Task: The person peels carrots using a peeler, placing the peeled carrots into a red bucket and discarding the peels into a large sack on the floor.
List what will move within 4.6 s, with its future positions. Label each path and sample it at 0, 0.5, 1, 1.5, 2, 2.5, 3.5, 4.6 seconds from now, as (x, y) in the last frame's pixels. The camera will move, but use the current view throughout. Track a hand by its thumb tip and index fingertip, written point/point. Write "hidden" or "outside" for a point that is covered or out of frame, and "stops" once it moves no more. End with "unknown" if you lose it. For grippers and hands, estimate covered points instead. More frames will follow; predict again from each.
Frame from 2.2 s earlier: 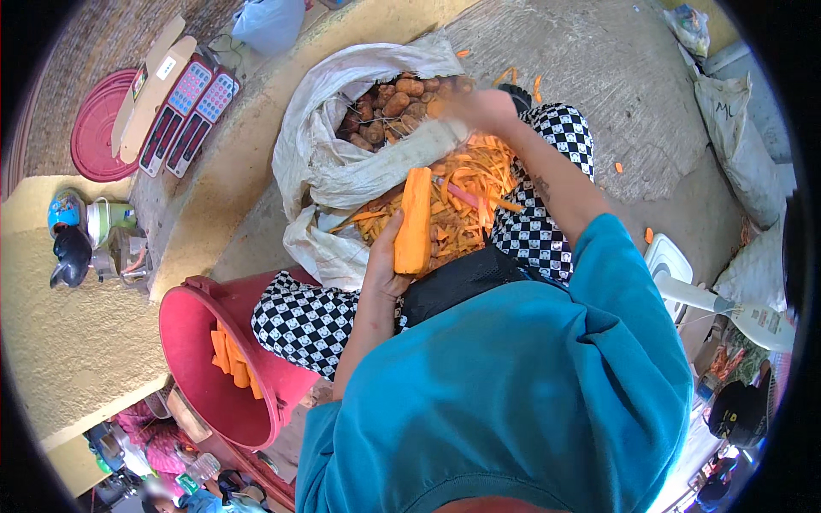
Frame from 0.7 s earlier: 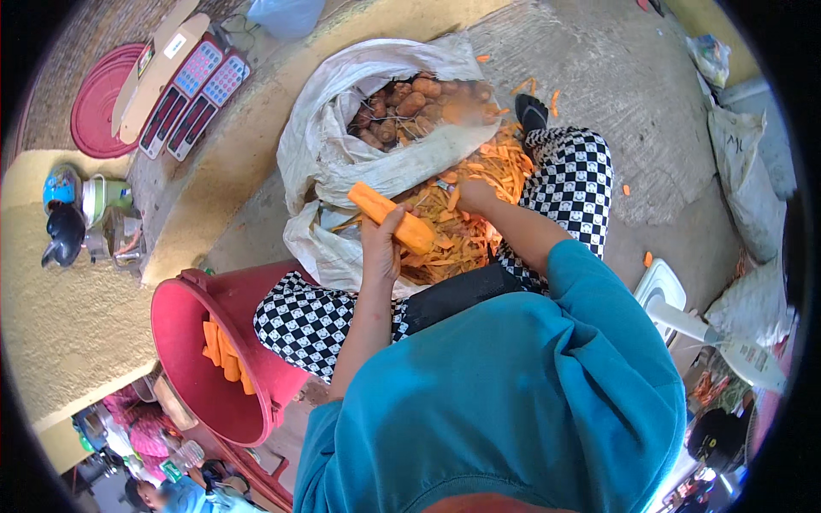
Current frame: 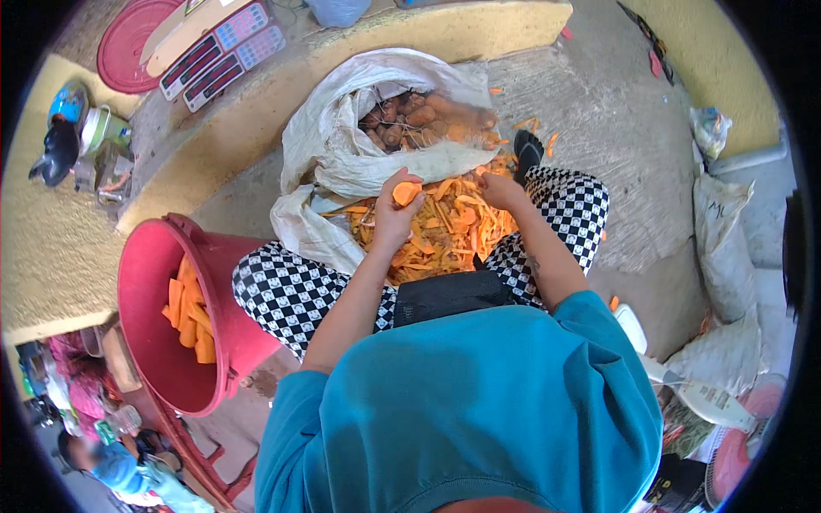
large peeled carrot: (405, 196) (447, 205) (405, 176) (412, 192) (410, 193) (408, 192) (404, 198) (404, 203)
pink peeler: (407, 211) (383, 222) stops
red-handled knife: (480, 176) (473, 155) (454, 147) (468, 168) (447, 190) (444, 191) (435, 190) (435, 198)
left hand: (422, 195)/(417, 179) (452, 222)/(448, 181) (420, 201)/(400, 175) (407, 208)/(402, 190) (411, 208)/(403, 192) (410, 208)/(400, 190) (399, 215)/(393, 198) (403, 221)/(395, 201)
right hand: (483, 190)/(483, 184) (458, 160)/(446, 167) (440, 164)/(441, 152) (469, 183)/(459, 183) (452, 203)/(453, 211) (449, 203)/(450, 210) (441, 200)/(449, 216) (439, 206)/(441, 203)

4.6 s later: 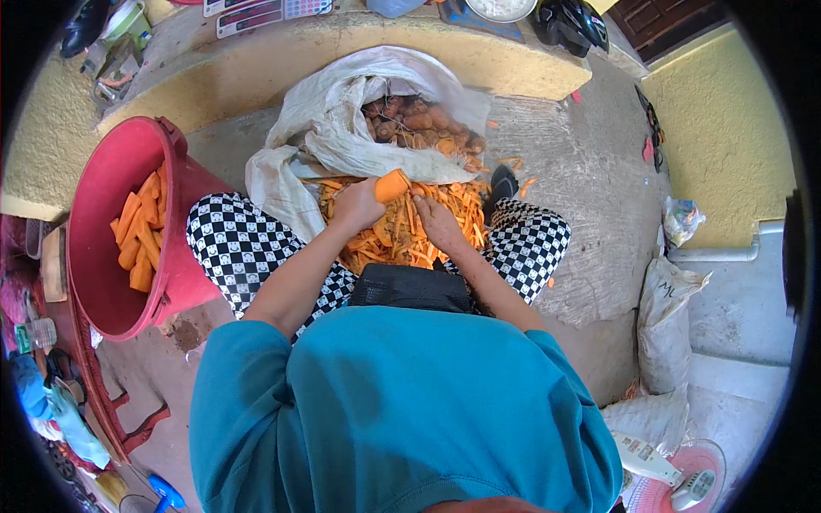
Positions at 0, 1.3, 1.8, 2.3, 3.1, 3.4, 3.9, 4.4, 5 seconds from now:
large peeled carrot: (384, 190) (397, 190) (374, 173) (83, 193) hidden hidden hidden hidden hidden
red-handled knife: (413, 195) (448, 182) (479, 163) (445, 162) (448, 149) (435, 200) (429, 142) (430, 171) (443, 141)
left hand: (378, 206)/(375, 186) (394, 203)/(393, 181) (393, 162)/(391, 161) (102, 184)/(76, 205) (355, 139)/(357, 123) (367, 153)/(371, 134) (364, 160)/(369, 144) (352, 179)/(339, 179) (365, 136)/(357, 134)
right hand: (417, 202)/(417, 202) (437, 193)/(437, 206) (460, 167)/(454, 171) (431, 176)/(431, 183) (437, 147)/(439, 154) (426, 194)/(434, 205) (424, 145)/(430, 142) (417, 168)/(419, 175) (428, 141)/(428, 148)

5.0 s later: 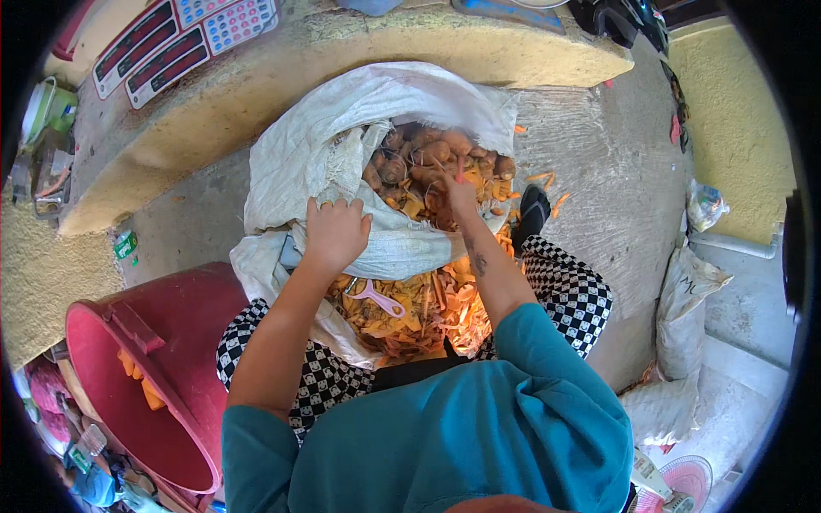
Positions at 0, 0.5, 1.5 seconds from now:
red-handled knife: (459, 172) (493, 214) (451, 257)
white sack of carrots: (376, 167) (361, 175) (361, 175)
unpeeled brownish carrot: hidden (418, 207) (401, 259)
left hand: (365, 218)/(354, 211) (421, 184)/(431, 187) (401, 273)/(386, 259)
right hand: (441, 176)/(442, 181) (472, 230)/(465, 218) (456, 277)/(444, 270)

